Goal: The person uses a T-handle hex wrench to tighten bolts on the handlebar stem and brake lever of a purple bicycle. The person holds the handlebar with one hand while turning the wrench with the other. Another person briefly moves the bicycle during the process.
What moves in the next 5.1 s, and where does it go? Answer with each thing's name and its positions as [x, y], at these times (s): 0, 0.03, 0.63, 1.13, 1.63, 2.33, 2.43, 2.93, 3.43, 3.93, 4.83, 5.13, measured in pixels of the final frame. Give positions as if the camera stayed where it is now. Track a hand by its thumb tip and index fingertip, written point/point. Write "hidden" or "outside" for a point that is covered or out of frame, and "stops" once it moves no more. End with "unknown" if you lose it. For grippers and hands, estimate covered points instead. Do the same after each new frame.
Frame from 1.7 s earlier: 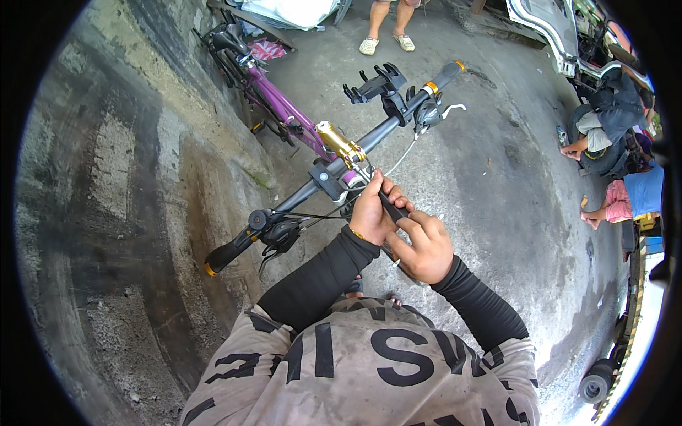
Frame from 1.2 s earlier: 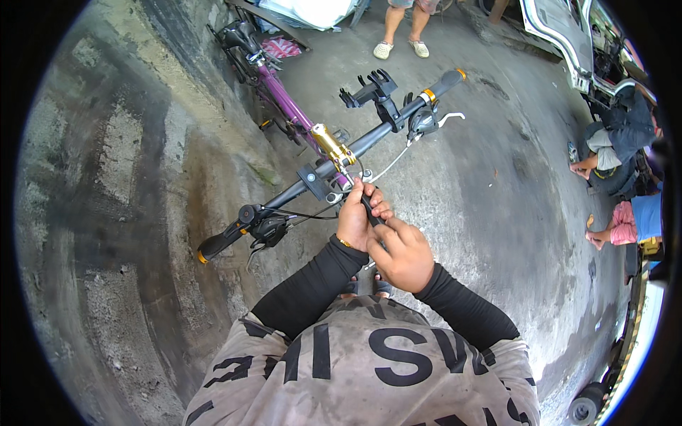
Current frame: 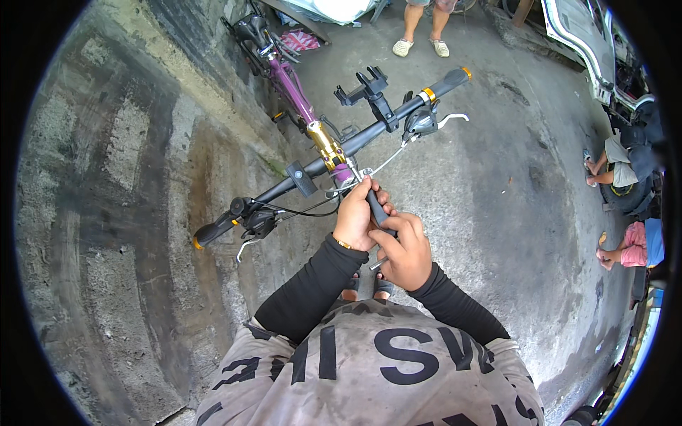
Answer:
left hand: [367, 174]/[375, 189] [366, 175]/[375, 190] [362, 170]/[371, 183] [361, 169]/[374, 179] [365, 170]/[375, 184] [372, 171]/[390, 176] [371, 170]/[386, 180] [374, 170]/[376, 188] [373, 168]/[378, 184] [369, 164]/[373, 185] stops
right hand: [387, 250]/[374, 234] [387, 250]/[373, 234] [380, 241]/[372, 223] [399, 207]/[395, 203] [415, 232]/[437, 204] [423, 202]/[401, 204] [425, 201]/[394, 203] [385, 248]/[374, 237] [371, 227]/[392, 211] [405, 213]/[408, 201] [389, 236]/[378, 232] [380, 225]/[406, 205]

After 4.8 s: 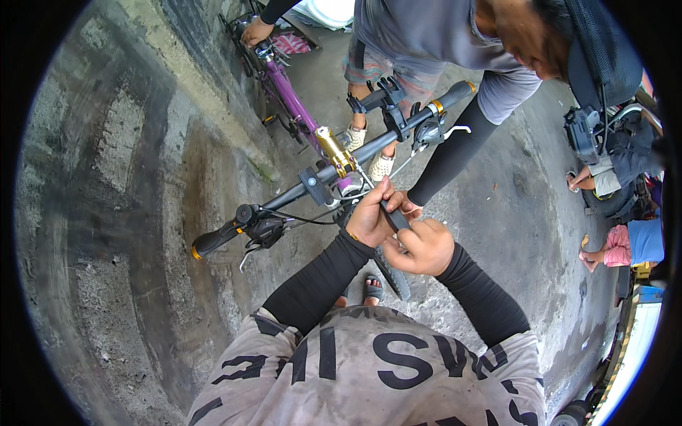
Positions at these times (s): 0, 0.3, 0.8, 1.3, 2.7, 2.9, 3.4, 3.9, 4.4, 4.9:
T-handle hex wrench with black grip: [395, 218] [395, 217] [397, 212] [396, 215] [378, 231] [378, 230] [389, 219] [391, 229] stops
left hand: [382, 175]/[385, 196] [376, 175]/[382, 194] [375, 165]/[379, 184] [374, 169]/[378, 184] [373, 193]/[375, 210] [373, 193]/[375, 209] [377, 185]/[381, 196] [380, 185]/[379, 202] stops
right hand: [401, 248]/[394, 244] [392, 237]/[419, 218] [391, 231]/[408, 216] [395, 229]/[404, 219] [380, 260]/[380, 252] [379, 258]/[379, 251] [390, 233]/[398, 226] [391, 229]/[402, 222] [402, 224]/[412, 221] [405, 279]/[405, 267]

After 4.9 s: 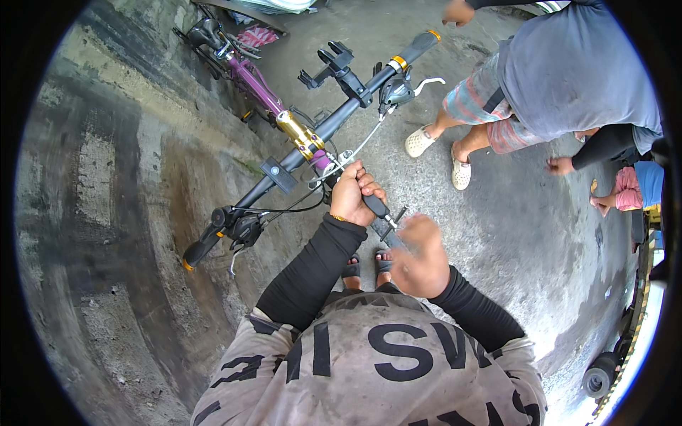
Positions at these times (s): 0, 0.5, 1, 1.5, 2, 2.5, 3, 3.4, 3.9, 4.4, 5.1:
T-handle hex wrench with black grip: [375, 204] [376, 205] [372, 201] [375, 204] [370, 224] [362, 220] [362, 217] [362, 210] [365, 214] [365, 214] [361, 208]
left hand: [359, 159]/[356, 175] [363, 160]/[359, 175] [359, 159]/[359, 175] [349, 161]/[356, 175] [347, 178]/[354, 196] [341, 172]/[347, 192] [340, 168]/[340, 188] [341, 168]/[342, 184] [346, 171]/[350, 187] [352, 170]/[352, 186] [335, 170]/[347, 183]
right hand: [396, 256]/[390, 245] [385, 242]/[380, 239] [383, 242]/[382, 236] [382, 250]/[386, 243] [374, 263]/[376, 257] [365, 260]/[369, 254] [377, 255]/[378, 250] [367, 256]/[375, 245] [413, 209]/[395, 219] [380, 256]/[375, 248] [399, 215]/[385, 232]

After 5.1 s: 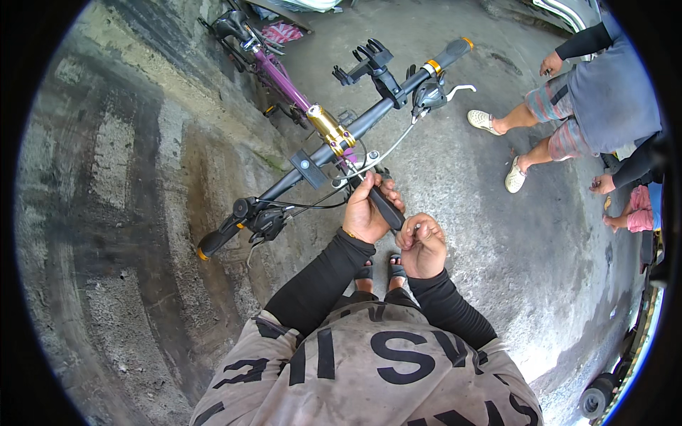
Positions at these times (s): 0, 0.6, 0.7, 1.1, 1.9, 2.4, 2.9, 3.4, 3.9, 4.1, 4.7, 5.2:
T-handle hex wrench with black grip: [387, 210] [392, 219] [393, 218] [394, 217] [394, 214] [397, 212] [392, 213] [402, 232] [440, 292] [473, 307] [485, 329] [480, 302]
left hand: [362, 170]/[374, 184] [381, 174]/[381, 186] [381, 175]/[381, 186] [382, 171]/[379, 183] [385, 171]/[381, 185] [388, 168]/[385, 182] [382, 169]/[382, 180] [385, 179]/[389, 197] [399, 260]/[407, 265] [441, 298]/[444, 296] [474, 339]/[468, 334] [326, 370]/[326, 370]
right hand: [425, 219]/[410, 235] [429, 210]/[418, 231] [428, 211]/[418, 230] [434, 243]/[445, 226] [406, 254]/[410, 252] [406, 254]/[412, 249] [398, 262]/[402, 254] [401, 286]/[403, 274] [479, 296]/[470, 290] [504, 302]/[495, 289] [490, 318]/[488, 316] [478, 307]/[479, 302]

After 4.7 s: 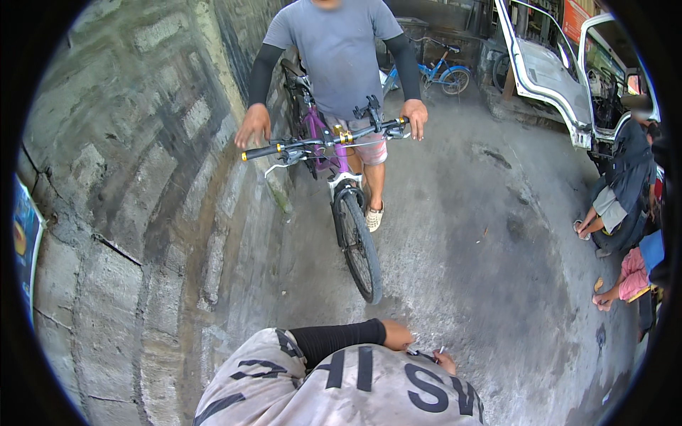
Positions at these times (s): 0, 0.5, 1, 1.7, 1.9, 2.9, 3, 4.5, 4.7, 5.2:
T-handle hex wrench with black grip: [424, 356] [430, 345] [441, 373] [453, 406] hidden hidden hidden [443, 92] [400, 69] [335, 51]
left hand: [405, 351]/[400, 348] [258, 374]/[257, 376] outside [315, 407]/[311, 405] [393, 383]/[390, 382] [482, 180]/[478, 181] [477, 183]/[473, 184] [397, 102]/[396, 105] [371, 77]/[369, 78] [327, 87]/[324, 90]
right hand: [435, 355]/[434, 354] [426, 349]/[429, 347] [349, 414]/[350, 411] [448, 412]/[448, 412] [492, 418]/[492, 420] [547, 261]/[547, 262] [544, 261]/[544, 262] [444, 93]/[444, 93] [402, 69]/[402, 68] [337, 52]/[335, 51]

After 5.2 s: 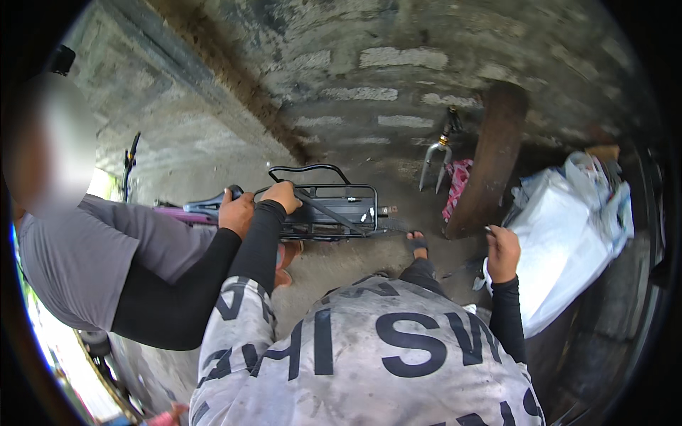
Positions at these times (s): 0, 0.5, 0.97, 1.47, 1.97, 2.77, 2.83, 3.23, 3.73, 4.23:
T-handle hex wrench with black grip: [490, 230] [373, 236] [375, 242] [413, 194] [385, 227] [305, 393] [305, 394] [340, 414] [278, 422] hidden
purple bicycle: [229, 215] [246, 224] [251, 220] [247, 215] [283, 222] stops
left hand: [297, 201]/[289, 194] [293, 213]/[288, 211] [345, 210]/[338, 207] [358, 210]/[352, 214] [345, 214]/[361, 203] [289, 388]/[307, 384] [300, 385]/[310, 385] [341, 405]/[342, 409] [282, 423]/[283, 425] [215, 400]/[214, 402]
right hand: [488, 238]/[488, 231] [380, 226]/[363, 231] [377, 228]/[369, 231] [408, 197]/[402, 192] [391, 214]/[375, 207] [269, 394]/[265, 383] [274, 398]/[264, 387] [298, 297]/[297, 293] [239, 343]/[240, 338] [193, 314]/[196, 310]

